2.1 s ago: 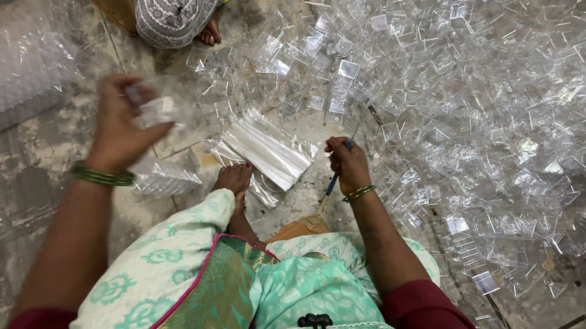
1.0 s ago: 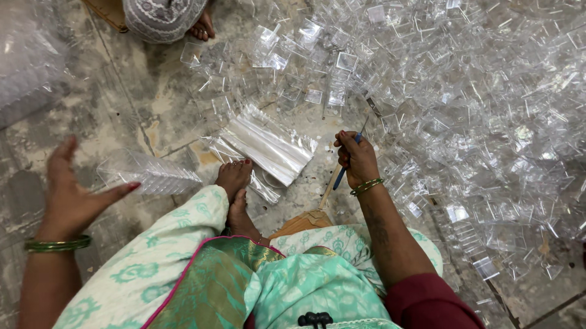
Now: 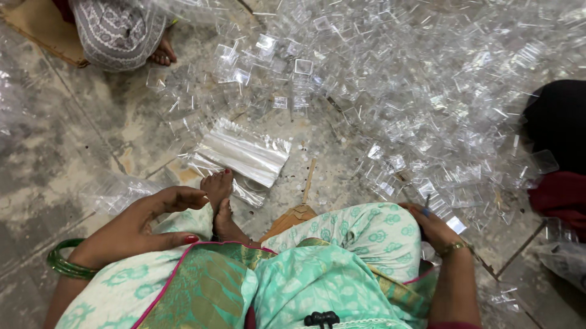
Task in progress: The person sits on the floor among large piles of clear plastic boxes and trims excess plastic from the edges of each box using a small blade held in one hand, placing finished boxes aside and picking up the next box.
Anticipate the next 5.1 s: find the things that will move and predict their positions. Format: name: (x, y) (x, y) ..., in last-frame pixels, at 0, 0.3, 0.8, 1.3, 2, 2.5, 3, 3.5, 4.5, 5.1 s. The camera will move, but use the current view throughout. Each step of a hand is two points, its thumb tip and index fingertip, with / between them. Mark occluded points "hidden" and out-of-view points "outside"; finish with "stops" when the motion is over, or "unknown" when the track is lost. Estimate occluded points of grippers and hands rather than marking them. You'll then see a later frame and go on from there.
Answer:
blue-handled blade: (426, 209) (400, 189) (401, 182) (342, 188) (386, 185) (386, 187) (369, 178) (366, 169) (315, 178) (325, 173)
left hand: (190, 241)/(203, 196) (192, 238)/(203, 193) (213, 217)/(221, 185) (249, 180)/(262, 164) (242, 168)/(254, 176) (243, 201)/(238, 177) (241, 189)/(230, 184) (291, 201)/(282, 177) (295, 193)/(300, 165) (304, 201)/(297, 166)
right hand: (409, 211)/(397, 210) (386, 180)/(377, 176) (389, 166)/(378, 162) (340, 192)/(337, 193) (375, 168)/(375, 177) (376, 170)/(376, 179) (354, 177)/(356, 180) (348, 187)/(369, 170) (297, 192)/(311, 166) (305, 196)/(310, 163)

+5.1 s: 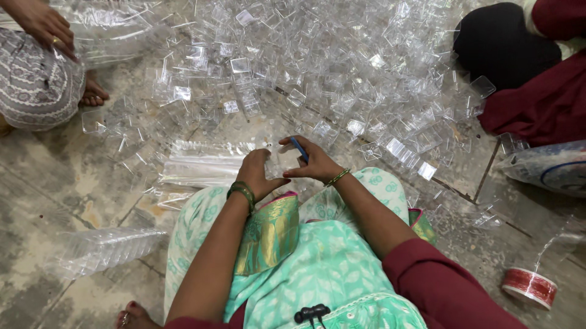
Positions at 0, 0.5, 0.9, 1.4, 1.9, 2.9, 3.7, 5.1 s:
blue-handled blade: (299, 148) (279, 135) (300, 141) (277, 143) (280, 143) (277, 169) (567, 259) (509, 193)
clear plastic box: (279, 163) (259, 163) (242, 155) (253, 155) (244, 154) (265, 174) (536, 241) (507, 179)
left hand: (288, 183)/(270, 151) (268, 183)/(245, 153) (255, 162)/(233, 140) (260, 168)/(245, 145) (228, 145)/(242, 147) (259, 172)/(265, 166) (210, 189)/(198, 196) (227, 195)/(214, 188)
right hand: (286, 176)/(281, 143) (271, 166)/(264, 136) (288, 163)/(291, 142) (279, 150)/(280, 145) (282, 148)/(282, 148) (262, 181)/(266, 164) (521, 246)/(567, 242) (486, 177)/(530, 180)

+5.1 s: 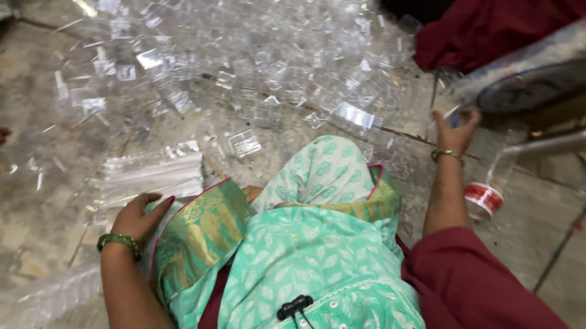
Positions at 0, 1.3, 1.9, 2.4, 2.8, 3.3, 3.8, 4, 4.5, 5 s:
blue-handled blade: (455, 119) (224, 127) (227, 135) (228, 131) (231, 132) (249, 107) (244, 104) (236, 103) (234, 120) (234, 117)
clear plastic box: (451, 105) (197, 141) (208, 145) (202, 143) (214, 149) (228, 145) (226, 138) (224, 138) (220, 138) (213, 137)
left hand: (173, 196)/(159, 193) (214, 152)/(181, 130) (216, 160)/(195, 129) (216, 156)/(188, 126) (232, 162)/(206, 131) (203, 148)/(218, 142) (221, 149)/(222, 137) (217, 149)/(211, 132) (218, 155)/(211, 133) (221, 153)/(201, 129)
right hand: (432, 108)/(472, 101) (221, 150)/(225, 137) (220, 155)/(235, 142) (216, 144)/(233, 141) (220, 143)/(219, 139) (240, 120)/(235, 122) (233, 118)/(226, 114) (233, 110)/(229, 108) (230, 147)/(244, 127) (225, 141)/(242, 125)

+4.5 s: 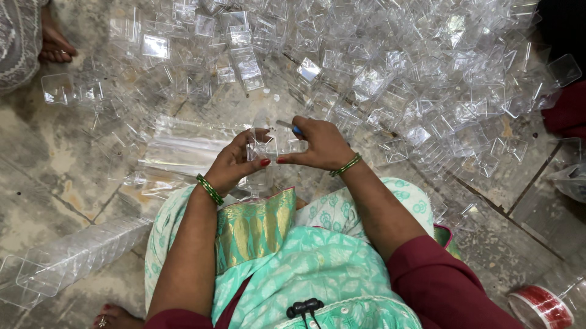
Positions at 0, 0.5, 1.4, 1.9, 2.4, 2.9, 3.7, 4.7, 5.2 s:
blue-handled blade: (295, 129) (296, 126) (307, 140) (305, 125) (312, 120) (300, 123) (301, 123) (301, 125) (319, 114)
clear plastic box: (273, 144) (266, 140) (270, 139) (270, 134) (269, 133) (266, 135) (267, 136) (272, 136) (288, 126)
left hand: (265, 163)/(264, 132) (268, 159)/(255, 125) (270, 161)/(261, 130) (268, 155)/(250, 122) (256, 147)/(258, 133) (258, 150)/(250, 125) (257, 154)/(252, 126) (267, 154)/(257, 125) (259, 143)/(261, 139)
right hand: (280, 161)/(303, 138) (277, 152)/(302, 136) (269, 156)/(292, 145) (288, 130)/(284, 124) (292, 132)/(288, 121) (285, 135)/(304, 135) (285, 145)/(307, 133) (282, 132)/(284, 115) (300, 139)/(295, 94)

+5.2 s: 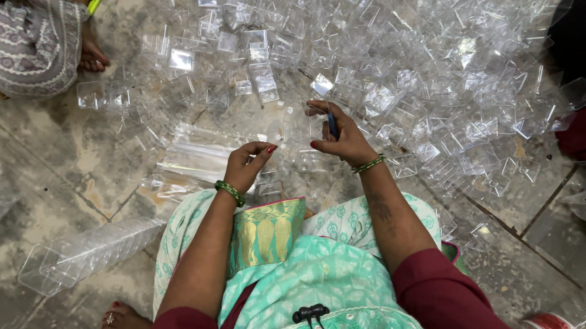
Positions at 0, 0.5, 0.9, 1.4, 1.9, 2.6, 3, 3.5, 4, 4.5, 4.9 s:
blue-handled blade: (331, 124) (314, 140) (306, 141) (306, 155) (342, 150) (339, 138) (305, 133) (301, 129) (303, 132) (301, 116) (271, 113)
clear plastic box: (300, 135) (293, 146) (291, 148) (292, 157) (306, 158) (323, 131) (288, 137) (285, 135) (281, 135) (278, 130) (251, 130)
left hand: (271, 151)/(273, 147) (275, 152)/(271, 149) (274, 150)/(269, 151) (275, 148)/(272, 152) (276, 149)/(278, 148) (266, 136)/(270, 140) (267, 135)/(271, 139) (258, 138)/(268, 132) (261, 145)/(268, 142) (263, 136)/(262, 140) (221, 121)/(239, 128)
right hand: (312, 148)/(309, 104) (296, 165)/(287, 126) (291, 168)/(282, 130) (290, 174)/(282, 138) (321, 152)/(323, 118) (337, 126)/(317, 104) (287, 134)/(277, 113) (285, 121)/(275, 104) (289, 132)/(278, 110) (277, 138)/(277, 99) (247, 128)/(252, 85)

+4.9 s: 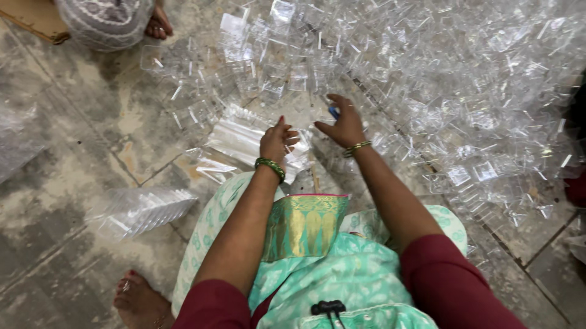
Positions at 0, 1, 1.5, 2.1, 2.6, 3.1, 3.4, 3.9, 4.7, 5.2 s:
blue-handled blade: (333, 111) (354, 166) (347, 144) (351, 161) (344, 152) (347, 152) (350, 162) (350, 149) (346, 157) (350, 152)
clear plastic box: (309, 123) (327, 155) (321, 150) (315, 152) (316, 150) (319, 150) (316, 149) (323, 146) stops
left hand: (282, 109)/(293, 120) (332, 162)/(330, 139) (327, 164)/(322, 133) (326, 163)/(321, 132) (328, 167)/(311, 131) (327, 169)/(314, 139) (326, 165)/(311, 135) (331, 159)/(313, 132) (335, 162)/(317, 117) (334, 160)/(315, 126)
right hand: (306, 121)/(322, 82) (338, 169)/(338, 150) (337, 161)/(344, 149) (328, 164)/(346, 166) (335, 156)/(346, 157) (328, 167)/(347, 159) (329, 161)/(344, 165) (327, 161)/(351, 158) (331, 156)/(342, 162) (335, 152)/(349, 158)

